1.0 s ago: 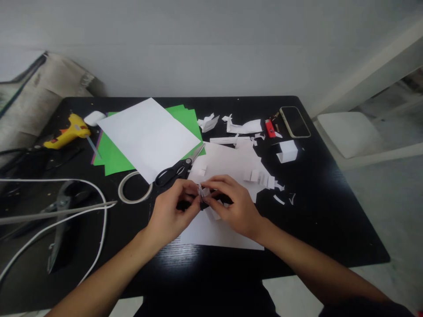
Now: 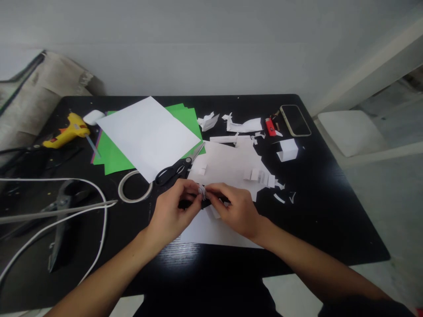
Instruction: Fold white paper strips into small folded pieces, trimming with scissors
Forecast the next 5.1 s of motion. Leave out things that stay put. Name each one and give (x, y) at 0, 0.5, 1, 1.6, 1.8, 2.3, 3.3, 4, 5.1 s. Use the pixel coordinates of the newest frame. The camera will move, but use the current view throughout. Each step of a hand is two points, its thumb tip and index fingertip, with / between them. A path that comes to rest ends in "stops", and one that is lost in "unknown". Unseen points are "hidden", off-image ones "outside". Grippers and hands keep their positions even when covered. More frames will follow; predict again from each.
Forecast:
left hand: (200, 197)/(198, 190) (202, 196)/(200, 189) (208, 200)/(208, 201) (208, 195)/(207, 201) (208, 195)/(207, 193) (206, 195)/(208, 193) (203, 191)/(207, 186) (202, 190)/(202, 185) (206, 195)/(206, 185)
right hand: (209, 195)/(204, 191) (214, 191)/(208, 187) (214, 191)/(212, 191) (212, 198)/(207, 200) (214, 196)/(209, 199) (215, 194)/(208, 196) (217, 190)/(207, 194) (214, 192)/(204, 193) (214, 192)/(206, 187)

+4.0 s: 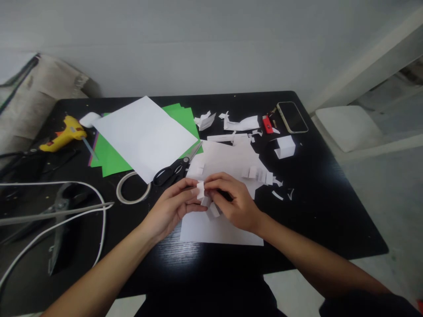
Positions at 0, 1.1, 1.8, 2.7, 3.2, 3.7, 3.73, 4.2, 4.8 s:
small folded white paper piece: (201, 190) (206, 189) (201, 185) (195, 185) (193, 186) (182, 177) (181, 177) (177, 173) (185, 176)
small box-shaped folded white paper: (214, 210) (214, 210) (214, 210) (214, 210) (216, 207) (212, 189) (214, 185) (207, 176) (214, 188)
left hand: (199, 190)/(200, 184) (204, 194)/(204, 184) (206, 198)/(201, 205) (189, 190)/(183, 204) (188, 188)/(182, 203) (180, 178)/(176, 195) (179, 177)/(175, 194) (174, 172)/(171, 190) (183, 178)/(177, 190)
right hand: (212, 191)/(201, 192) (211, 191)/(204, 187) (211, 191)/(202, 185) (208, 195)/(204, 193) (217, 211)/(209, 201) (212, 197)/(210, 189) (215, 189)/(209, 187) (212, 161)/(201, 177) (211, 170)/(202, 189)

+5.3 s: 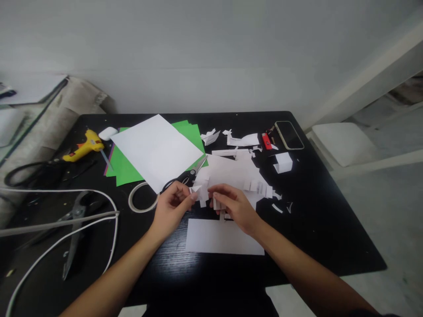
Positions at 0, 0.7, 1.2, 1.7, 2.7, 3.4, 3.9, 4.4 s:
small folded white paper piece: (198, 192) (204, 201) (207, 203) (208, 207) (209, 212) (208, 211) (208, 206) (205, 206)
small box-shaped folded white paper: (218, 202) (210, 202) (211, 203) (210, 207) hidden hidden hidden hidden
left hand: (196, 194)/(189, 198) (204, 203)/(198, 198) (209, 210)/(208, 199) (212, 216)/(209, 200) (213, 222)/(211, 202) (213, 220)/(210, 202) (203, 205)/(205, 206) (205, 206)/(204, 206)
right hand: (212, 192)/(208, 192) (208, 202)/(211, 204) (207, 205)/(210, 208) (207, 205)/(209, 210) (207, 205)/(207, 211) (208, 206)/(207, 210) (206, 207)/(205, 208) (203, 209)/(206, 211)

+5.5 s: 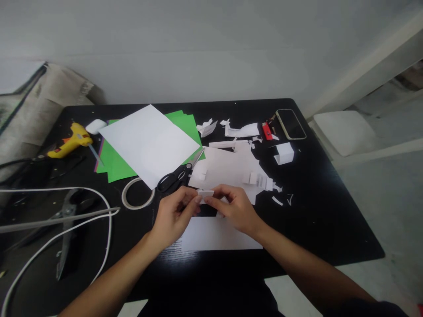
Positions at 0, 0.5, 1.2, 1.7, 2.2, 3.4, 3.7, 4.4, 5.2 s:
small folded white paper piece: (205, 195) (205, 197) (203, 199) (202, 197) (203, 200) (204, 195) (204, 194) (203, 195) (191, 186)
left hand: (199, 198)/(199, 201) (201, 199)/(200, 200) (200, 201)/(202, 204) (198, 198)/(197, 202) (199, 198)/(199, 204) (201, 196)/(199, 199) (200, 196)/(199, 198) (202, 198)/(201, 200) (190, 187)/(190, 190)
right hand: (201, 198)/(208, 202) (203, 199)/(207, 204) (203, 198)/(204, 200) (200, 201)/(205, 204) (201, 202)/(206, 208) (207, 192)/(209, 203) (208, 191)/(210, 202) (205, 197)/(207, 201) (211, 199)/(209, 182)

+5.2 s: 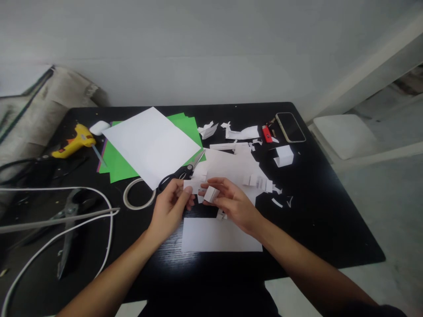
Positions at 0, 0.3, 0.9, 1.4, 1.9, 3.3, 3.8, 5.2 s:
small folded white paper piece: (192, 187) (197, 193) (200, 195) (204, 198) (204, 198) (198, 196) (200, 200) (182, 186)
long white paper strip: (222, 235) (222, 235) (222, 235) (222, 235) (222, 235) (222, 235) (226, 225) (218, 241)
small bent white paper scrap: (221, 215) (221, 215) (221, 215) (221, 215) (221, 215) (221, 215) (221, 215) (220, 187)
left hand: (191, 188)/(191, 191) (197, 193)/(196, 196) (198, 196)/(195, 192) (201, 197)/(203, 192) (201, 198)/(199, 193) (200, 193)/(197, 189) (203, 199)/(202, 197) (179, 178)/(178, 177)
right hand: (212, 200)/(210, 183) (206, 200)/(206, 187) (206, 198)/(208, 192) (206, 199)/(210, 191) (208, 198)/(205, 195) (212, 223)/(210, 216) (230, 243)/(220, 221) (220, 191)/(212, 191)

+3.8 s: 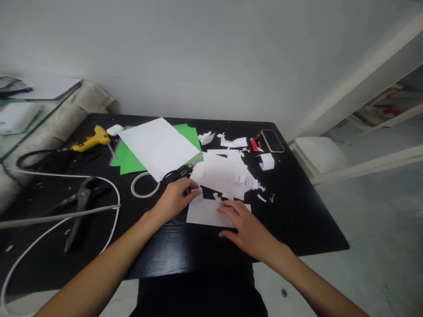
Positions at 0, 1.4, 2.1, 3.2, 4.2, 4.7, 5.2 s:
small folded white paper piece: (198, 193) (183, 178) (183, 180) (192, 188) (185, 177) stops
long white paper strip: (219, 214) (211, 224) (211, 224) (214, 222) (191, 217) (197, 214) (190, 219)
small bent white paper scrap: (217, 197) (214, 182) (217, 160) stops
left hand: (200, 191)/(200, 190) (182, 171)/(180, 172) (183, 173)/(182, 174) (188, 178)/(189, 180) (193, 184)/(195, 194) (198, 188)/(200, 196) (205, 198)/(204, 191)
right hand: (221, 232)/(214, 211) (214, 184)/(208, 184) (200, 184)/(193, 187) (216, 224)/(207, 206) (200, 188)/(206, 196) (204, 185)/(207, 189) (201, 191)/(203, 193)

